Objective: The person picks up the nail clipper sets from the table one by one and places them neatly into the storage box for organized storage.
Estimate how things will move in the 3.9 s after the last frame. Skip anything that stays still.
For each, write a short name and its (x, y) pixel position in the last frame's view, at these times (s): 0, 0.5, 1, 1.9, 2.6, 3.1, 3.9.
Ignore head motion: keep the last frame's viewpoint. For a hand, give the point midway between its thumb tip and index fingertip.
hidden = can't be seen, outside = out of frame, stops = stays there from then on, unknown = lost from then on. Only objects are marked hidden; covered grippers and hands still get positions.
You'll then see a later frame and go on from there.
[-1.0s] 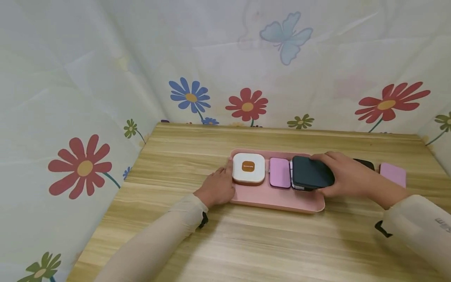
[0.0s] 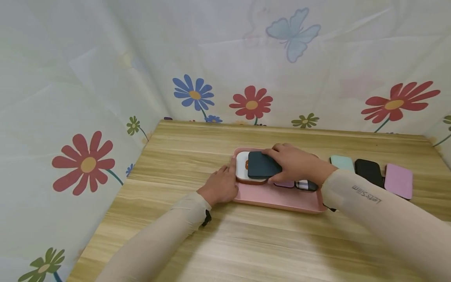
dark teal case: (266, 165) (259, 165) (252, 164) stops
right hand: (267, 166) (257, 166) (252, 165) (254, 164) (329, 149) (336, 167) (335, 173)

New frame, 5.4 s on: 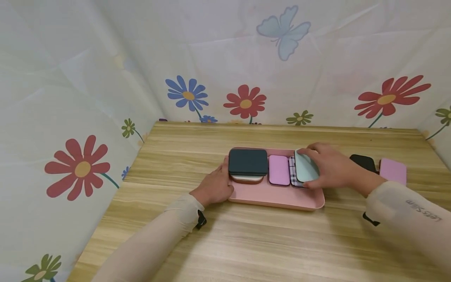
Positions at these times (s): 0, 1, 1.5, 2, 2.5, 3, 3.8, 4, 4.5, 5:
black case: (364, 166) (364, 166) (364, 166) (364, 166) (364, 168) (364, 169) (360, 167) (356, 166) (347, 164) (337, 162)
right hand: (301, 168) (296, 170) (300, 169) (318, 162) (347, 168) (351, 168) (346, 168) (342, 166) (334, 164) (324, 163)

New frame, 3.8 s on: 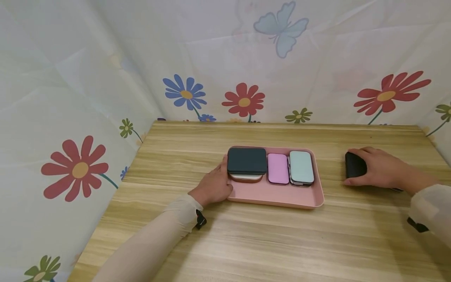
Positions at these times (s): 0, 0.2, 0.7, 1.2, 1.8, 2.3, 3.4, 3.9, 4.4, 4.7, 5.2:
black case: (358, 166) (353, 165) (345, 164) (334, 162) (306, 158) (283, 160) (276, 166) stops
right hand: (346, 166) (341, 164) (333, 162) (323, 161) (297, 159) (276, 161) (269, 166) (271, 167) (271, 167) (272, 165) (299, 148)

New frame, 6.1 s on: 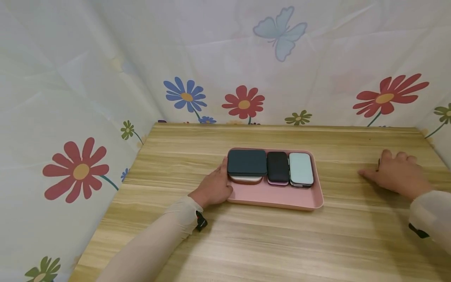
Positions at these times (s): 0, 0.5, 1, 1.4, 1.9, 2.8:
pink case: (390, 171) (390, 169) (386, 168) (372, 158) (333, 148) (287, 163)
right hand: (372, 166) (374, 167) (378, 166) (364, 156) (327, 149) (285, 165)

